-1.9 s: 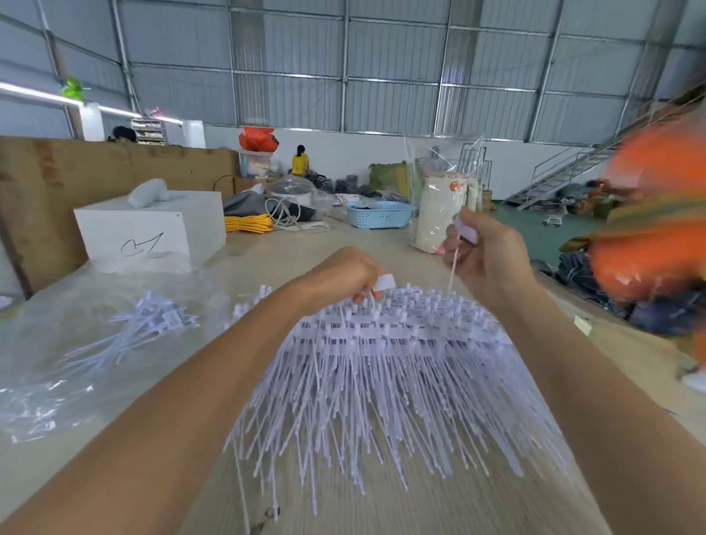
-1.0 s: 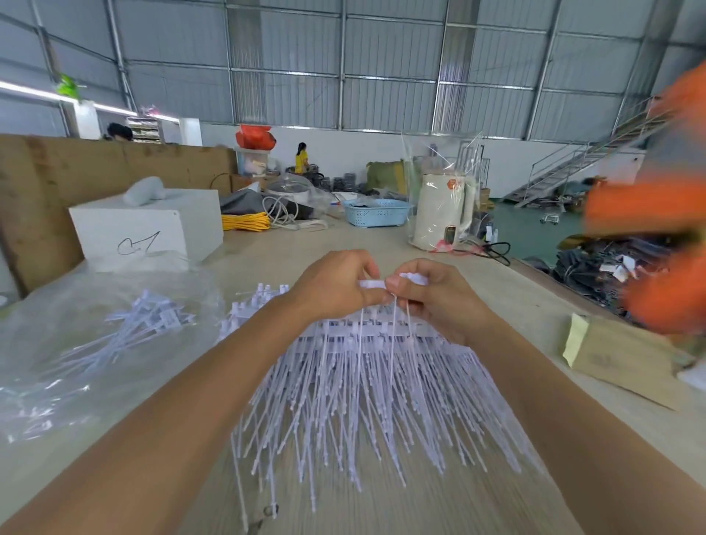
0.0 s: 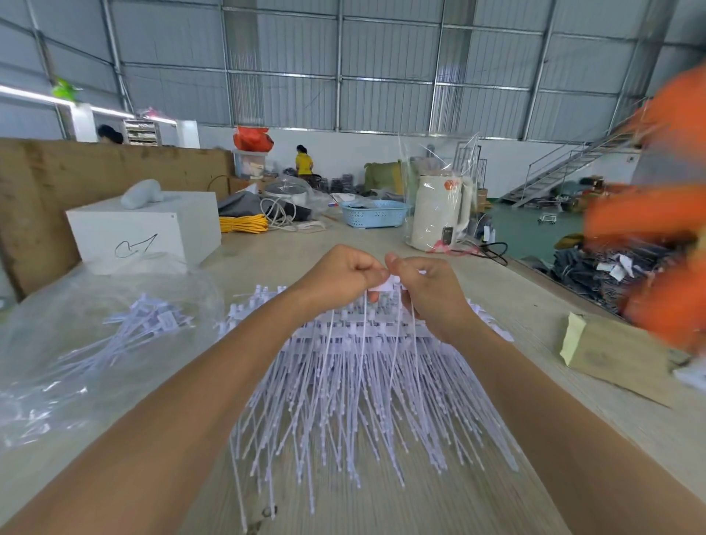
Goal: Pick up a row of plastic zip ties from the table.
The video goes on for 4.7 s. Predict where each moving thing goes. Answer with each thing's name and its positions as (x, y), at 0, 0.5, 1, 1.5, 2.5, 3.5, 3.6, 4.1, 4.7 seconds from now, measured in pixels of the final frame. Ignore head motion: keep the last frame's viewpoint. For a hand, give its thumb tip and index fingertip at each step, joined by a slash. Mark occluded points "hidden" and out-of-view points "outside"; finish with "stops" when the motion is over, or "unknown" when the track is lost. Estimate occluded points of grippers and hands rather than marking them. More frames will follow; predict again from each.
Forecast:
row of white plastic zip ties: (388, 302) (386, 296) (386, 294) (375, 285) (393, 296) (372, 308) (379, 304) (384, 306) (386, 303)
left hand: (387, 272)/(386, 292) (382, 279)/(381, 284) (387, 274)/(383, 280) (385, 273)/(386, 280) (360, 279)/(353, 290) (362, 239)/(371, 270) (365, 267)/(368, 288) (378, 274)/(376, 286) (382, 266)/(382, 277)
right hand: (389, 253)/(391, 285) (391, 244)/(411, 277) (398, 238)/(414, 272) (398, 233)/(414, 272) (393, 259)/(401, 284) (369, 267)/(387, 287) (377, 259)/(395, 282) (391, 244)/(384, 287) (385, 254)/(388, 273)

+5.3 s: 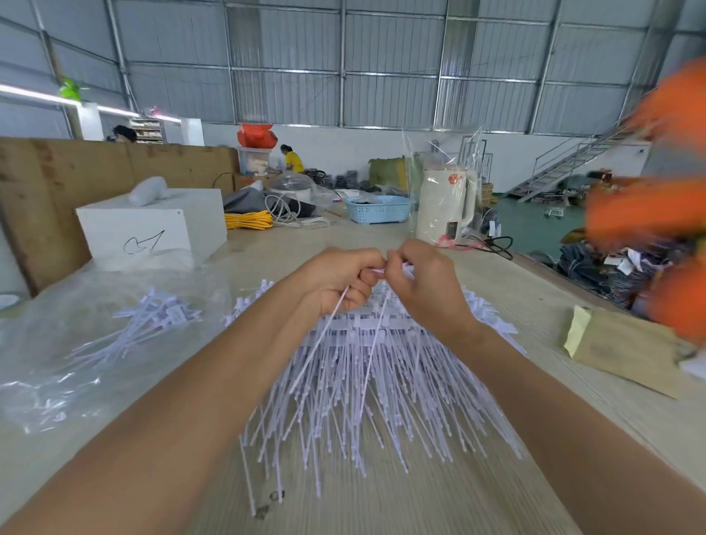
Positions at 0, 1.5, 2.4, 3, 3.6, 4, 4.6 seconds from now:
row of white plastic zip ties: (382, 296) (399, 288) (401, 288) (373, 294) (335, 298) (336, 285) (354, 276)
left hand: (386, 268)/(383, 270) (422, 270)/(417, 278) (406, 279)/(416, 287) (385, 278)/(397, 283) (356, 268)/(358, 293) (353, 277)/(348, 291) (342, 262)/(355, 279)
right hand: (393, 252)/(396, 268) (383, 221)/(394, 255) (393, 204)/(387, 246) (385, 213)/(386, 228) (350, 244)/(342, 258) (358, 226)/(351, 241) (375, 219)/(365, 233)

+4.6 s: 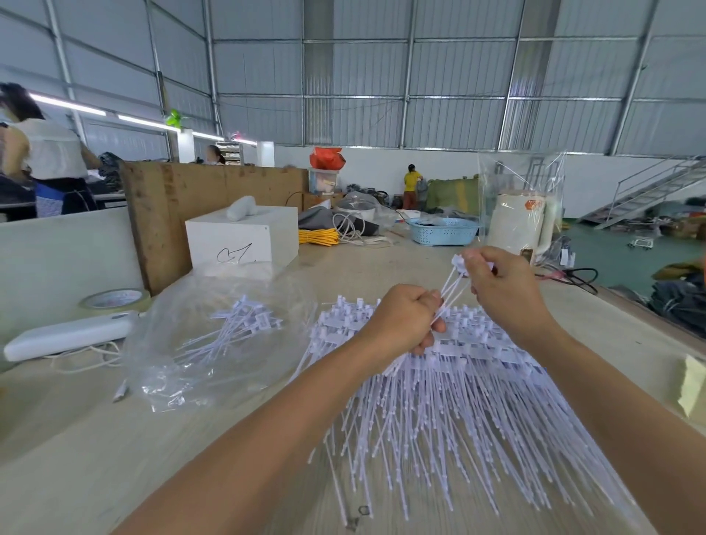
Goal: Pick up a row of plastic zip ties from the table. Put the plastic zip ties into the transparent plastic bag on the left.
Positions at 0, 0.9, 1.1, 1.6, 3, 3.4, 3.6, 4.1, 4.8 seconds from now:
row of white plastic zip ties: (443, 302) (232, 313) (233, 319) hidden hidden hidden hidden hidden hidden
row of white plastic zip ties: hidden hidden hidden hidden hidden (432, 325) (431, 323) (461, 246) (456, 316)
left hand: (434, 288)/(445, 305) (214, 307)/(208, 320) (213, 309)/(218, 314) (265, 267)/(270, 246) (445, 292)/(417, 315) (407, 315)/(395, 322) (409, 314)/(399, 320) (454, 216)/(440, 220) (432, 303)/(415, 303)
right hand: (468, 247)/(455, 260) (247, 298)/(260, 271) (256, 327)/(262, 321) (301, 287)/(295, 293) (550, 336)/(549, 352) (533, 332)/(532, 346) (535, 333)/(535, 350) (541, 328)/(537, 339) (598, 288)/(548, 312)

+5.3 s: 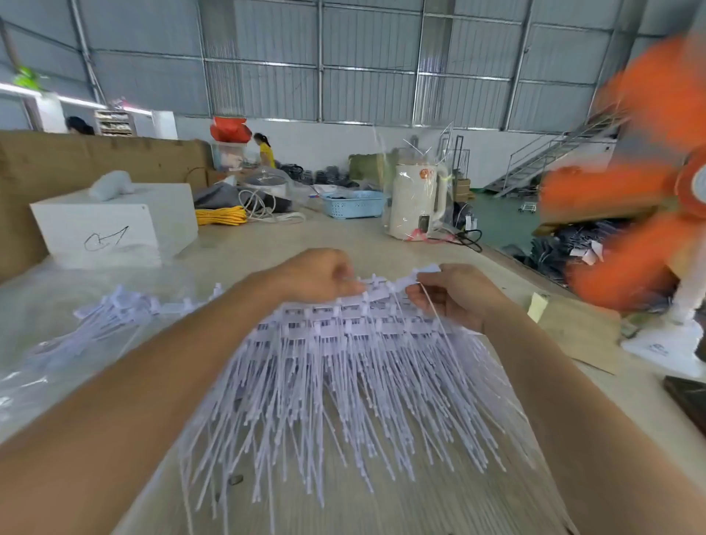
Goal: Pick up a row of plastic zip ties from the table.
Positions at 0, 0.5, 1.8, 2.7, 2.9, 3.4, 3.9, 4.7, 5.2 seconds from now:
row of white plastic zip ties: (325, 307) (313, 300) (283, 319) (275, 308) (270, 308) (268, 309) (264, 312) (269, 309) (270, 307)
left hand: (365, 288)/(348, 280) (424, 283)/(418, 268) (393, 274)/(399, 278) (387, 267)/(383, 273) (382, 268)/(382, 275) (370, 283)/(370, 279) (371, 284)/(369, 271) (367, 286)/(369, 285) (375, 267)/(371, 276)
right hand: (416, 280)/(420, 272) (425, 262)/(427, 282) (408, 261)/(405, 274) (402, 250)/(399, 264) (445, 241)/(434, 245) (403, 240)/(399, 250) (387, 246)/(388, 258) (382, 266)/(380, 275) (374, 257)/(376, 266)

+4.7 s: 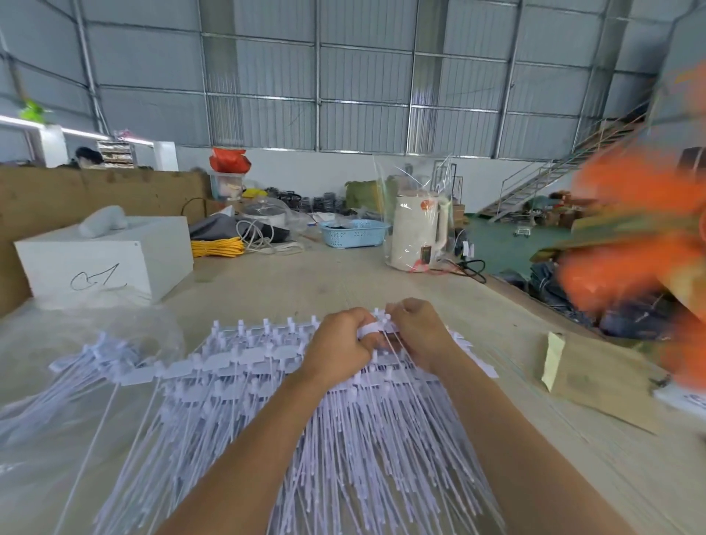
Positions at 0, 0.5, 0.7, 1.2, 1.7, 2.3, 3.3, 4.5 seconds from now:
row of white plastic zip ties: (267, 357) (269, 357) (270, 355) (269, 359) (261, 358) (266, 354) (269, 342) (268, 339)
left hand: (375, 331)/(377, 330) (384, 312)/(379, 320) (378, 313)/(380, 321) (368, 315)/(378, 320) (368, 323)/(365, 305) (373, 323)/(358, 319) (353, 307)/(362, 314) (349, 322)/(356, 289)
right hand: (389, 308)/(389, 319) (382, 301)/(385, 311) (380, 303)/(380, 306) (439, 274)/(436, 273) (392, 295)/(392, 301) (370, 315)/(376, 324) (356, 301)/(364, 302) (347, 280)/(362, 299)

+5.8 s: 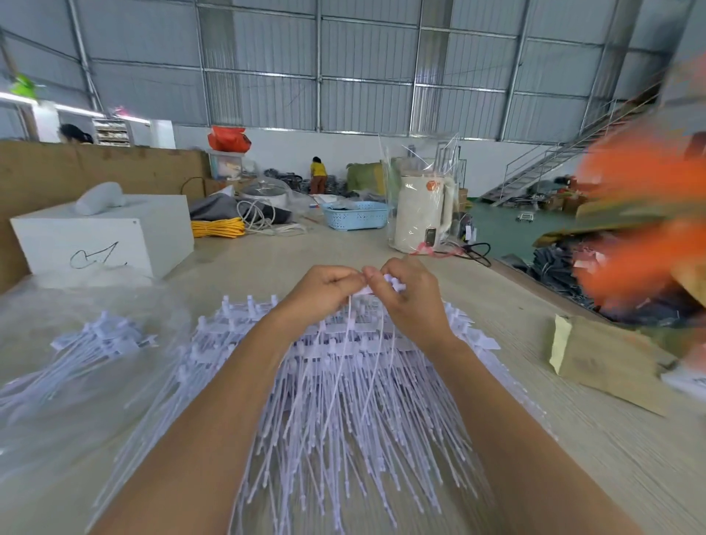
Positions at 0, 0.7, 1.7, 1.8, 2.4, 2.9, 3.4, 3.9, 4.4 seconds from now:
row of white plastic zip ties: (325, 314) (326, 310) (335, 317) (337, 309) (335, 302) (367, 312) (395, 310) (458, 306) (439, 301)
left hand: (366, 277)/(369, 297) (357, 260)/(373, 290) (343, 315)/(366, 309) (352, 303)/(370, 291) (380, 285)/(373, 274) (382, 279)/(359, 304) (382, 284)/(357, 304) (375, 257)/(382, 261) (357, 281)/(361, 249)
right hand: (368, 270)/(379, 287) (412, 247)/(422, 275) (393, 251)/(412, 253) (379, 262)/(393, 273) (373, 261)/(382, 277) (381, 257)/(397, 283) (386, 294)/(396, 289) (453, 249)/(473, 255) (407, 245)/(430, 244)

